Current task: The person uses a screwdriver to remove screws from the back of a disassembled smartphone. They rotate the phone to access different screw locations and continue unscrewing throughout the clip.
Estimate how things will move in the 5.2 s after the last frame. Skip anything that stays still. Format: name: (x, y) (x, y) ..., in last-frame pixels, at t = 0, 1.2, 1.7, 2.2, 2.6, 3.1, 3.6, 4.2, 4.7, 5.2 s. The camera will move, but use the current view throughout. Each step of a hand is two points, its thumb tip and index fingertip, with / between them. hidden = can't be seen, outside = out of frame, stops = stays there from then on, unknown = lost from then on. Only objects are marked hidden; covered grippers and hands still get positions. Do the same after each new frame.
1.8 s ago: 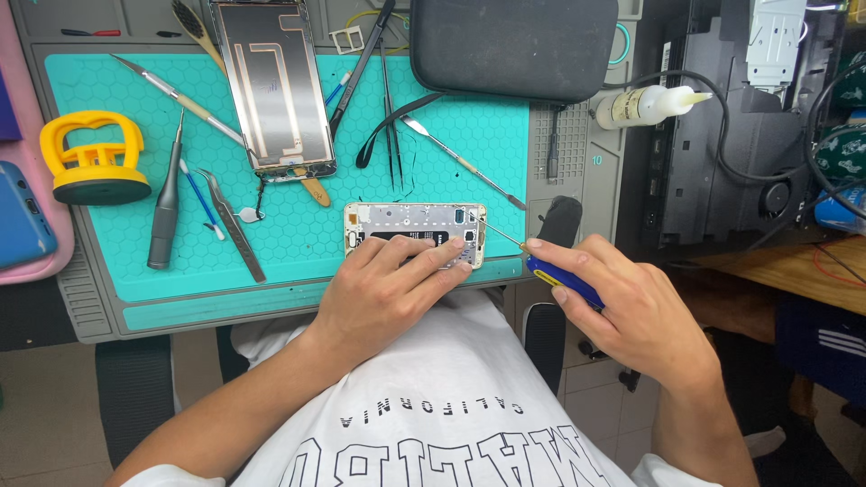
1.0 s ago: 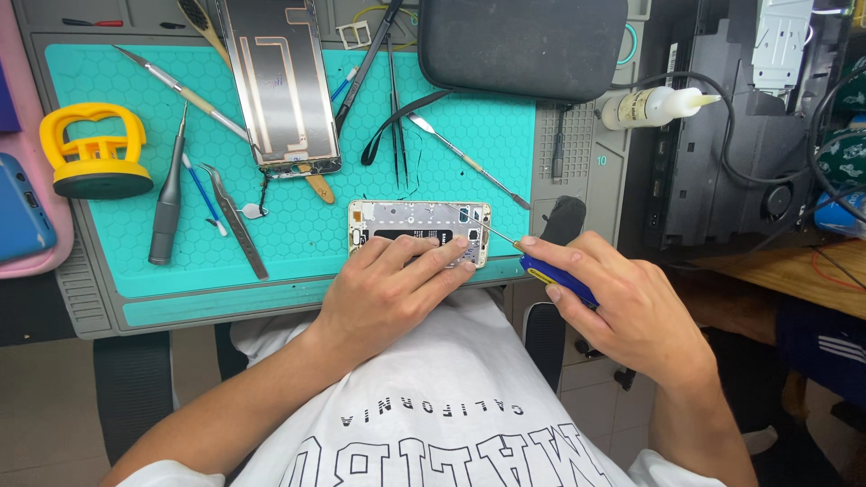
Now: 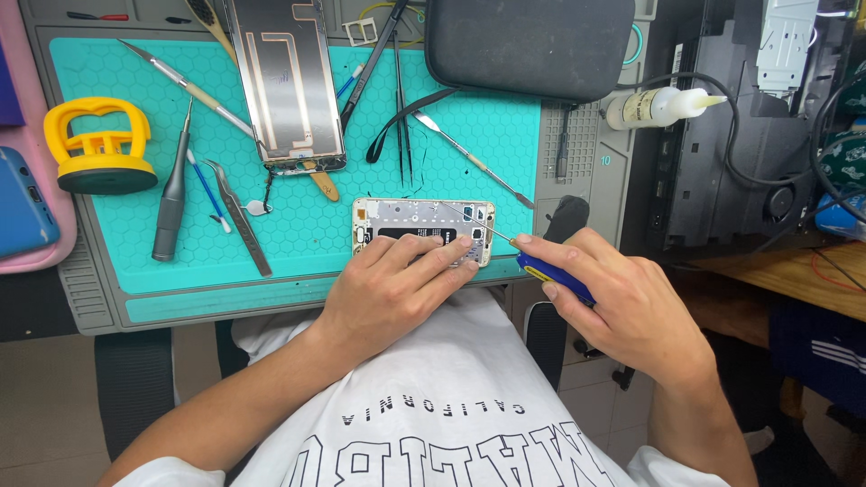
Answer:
blue and yellow electric screwdriver: (552, 275) (549, 274) (546, 272) (545, 271) (543, 272) (540, 270) (538, 270) (534, 268) (532, 268) (545, 268)
left hand: (460, 268)/(470, 266) (462, 267)/(470, 267) (462, 268)/(470, 267) (463, 275)/(461, 280) (462, 272)/(454, 283) (460, 272)/(450, 287) (458, 271)/(446, 289) (456, 272)/(443, 290) (456, 273)/(439, 292) (457, 274)/(436, 293)
right hand: (551, 283)/(520, 238) (547, 282)/(516, 236) (543, 282)/(512, 236) (543, 282)/(510, 235) (543, 282)/(509, 233) (541, 281)/(508, 233) (536, 280)/(505, 232) (533, 279)/(499, 231) (531, 278)/(498, 230) (544, 280)/(515, 232)

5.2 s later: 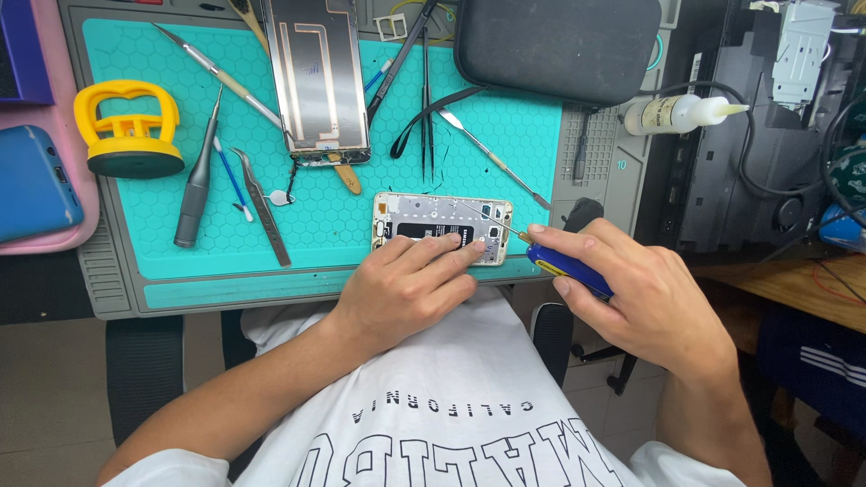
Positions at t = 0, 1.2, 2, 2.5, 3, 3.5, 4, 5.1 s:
blue and yellow electric screwdriver: (564, 268) (563, 268) (617, 280) (612, 289) (610, 286) stops
left hand: (478, 270)/(456, 289) (475, 267)/(453, 290) (480, 263)/(469, 281) stops
right hand: (563, 279)/(535, 232) (562, 281)/(531, 232) (624, 297)/(590, 243) (618, 305)/(588, 247) (616, 302)/(588, 244) (616, 303)/(587, 246) (614, 299)/(587, 244) (611, 296)/(583, 245)

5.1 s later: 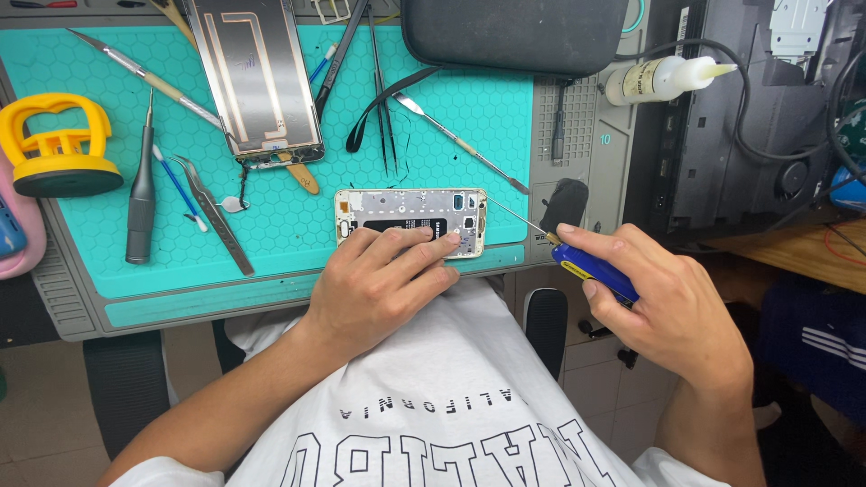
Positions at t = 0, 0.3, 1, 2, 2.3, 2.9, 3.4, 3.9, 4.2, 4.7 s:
blue and yellow electric screwdriver: (591, 269) (592, 269) (591, 267) (576, 204) (580, 183) (629, 186) (645, 197) (641, 202) stops
left hand: (451, 257)/(443, 276) (450, 259)/(442, 277) (450, 258)/(438, 278) (427, 233)/(420, 239) (378, 223)/(381, 231) (383, 233)/(386, 228) (486, 263)/(502, 245) (481, 239)/(506, 238) (474, 240)/(498, 246) (471, 241)/(499, 243)
right hand: (597, 283)/(565, 230) (597, 283)/(565, 228) (593, 281)/(562, 226) (559, 229)/(563, 177) (566, 212)/(566, 160) (632, 196)/(640, 140) (649, 206)/(660, 167) (636, 206)/(649, 173) (636, 210)/(649, 174) (633, 213)/(645, 178)

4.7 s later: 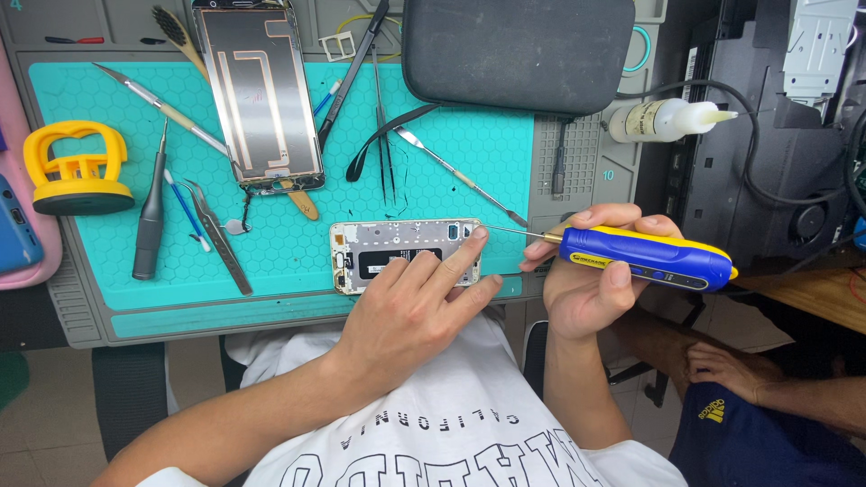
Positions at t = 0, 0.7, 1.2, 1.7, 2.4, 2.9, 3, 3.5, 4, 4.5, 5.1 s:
blue and yellow electric screwdriver: (629, 254) (623, 259) (621, 257) (619, 259) (611, 264) (611, 266) (614, 264) (610, 265) (604, 265) (590, 264) (585, 249)
left hand: (461, 276)/(489, 280) (461, 277)/(491, 261) (459, 274)/(493, 257) (460, 274)/(493, 259) (461, 271)/(492, 258) (458, 270)/(492, 256) (458, 270)/(493, 256) (458, 271)/(492, 255) (462, 275)/(490, 264) (449, 310)/(465, 313) (383, 283)/(339, 212)
right hand: (622, 261)/(636, 225) (610, 264)/(632, 229) (612, 266)/(631, 232) (610, 269)/(628, 232) (599, 272)/(622, 236) (601, 274)/(619, 238) (605, 274)/(623, 236) (602, 273)/(619, 237) (595, 273)/(612, 237) (582, 275)/(596, 237) (567, 254)/(588, 222)

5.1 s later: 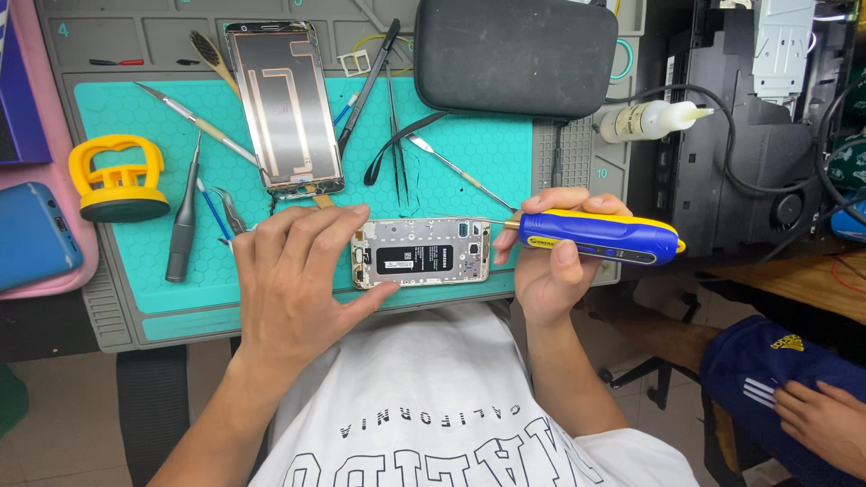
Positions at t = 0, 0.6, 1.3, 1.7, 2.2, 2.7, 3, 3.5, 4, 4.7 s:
blue and yellow electric screwdriver: (585, 234) (570, 214) (572, 212) (570, 217) (562, 221) (570, 219) (576, 218) (572, 220) (567, 223) (657, 215)
white smartphone body without screen: (421, 252) (409, 257) (417, 258) (417, 257) (413, 257) (414, 258) (415, 258) (413, 258) (412, 260) (383, 264)
left hand: (400, 276)/(359, 210) (389, 296)/(343, 224) (394, 299)/(360, 258) (393, 300)/(361, 257) (393, 299)/(358, 256) (392, 298)/(358, 256) (392, 299)/(359, 257) (391, 300)/(358, 257) (391, 299)/(358, 257) (372, 316)/(300, 251)
right hand: (569, 238)/(585, 211) (563, 221)/(560, 188) (565, 219)/(566, 188) (561, 222)/(564, 190) (552, 226)/(560, 196) (554, 229)/(571, 192) (560, 224)/(573, 191) (552, 228)/(572, 195) (549, 231)/(565, 197) (658, 247)/(633, 176)

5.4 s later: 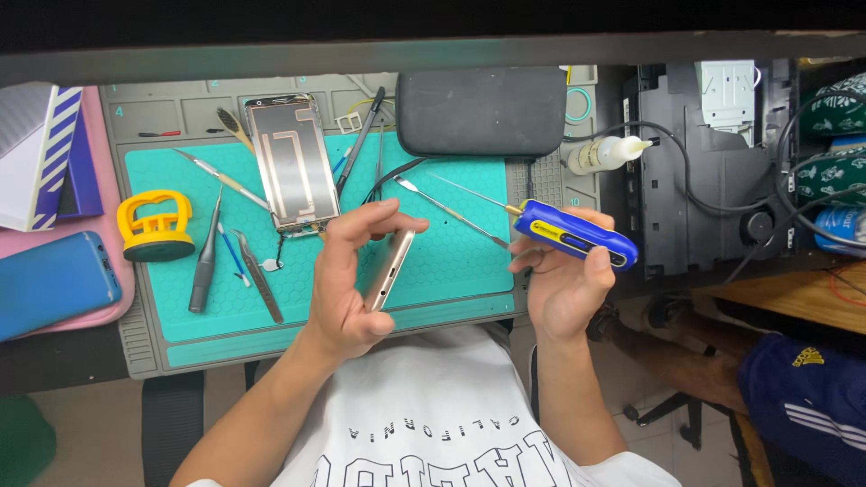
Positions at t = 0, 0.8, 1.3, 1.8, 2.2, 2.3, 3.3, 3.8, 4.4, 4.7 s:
blue and yellow electric screwdriver: (566, 230) (495, 240) (461, 256) (503, 238) (508, 243) (524, 236) (571, 269) (572, 278) stops
white smartphone body without screen: (388, 271) (314, 242) (336, 263) (346, 286) (352, 264) (358, 249) (409, 276) stops
left hand: (385, 346)/(393, 207) (199, 218)/(317, 160) (230, 209)/(357, 175) (246, 224)/(366, 183) (287, 241)/(340, 178) (365, 268)/(323, 195) (402, 314)/(375, 244) (409, 305)/(375, 243) stops
right hand: (606, 249)/(573, 214) (501, 277)/(521, 253) (466, 270)/(454, 242) (508, 258)/(499, 211) (507, 261)/(507, 211) (523, 256)/(522, 207) (576, 287)/(549, 246) (579, 291)/(546, 254) stops

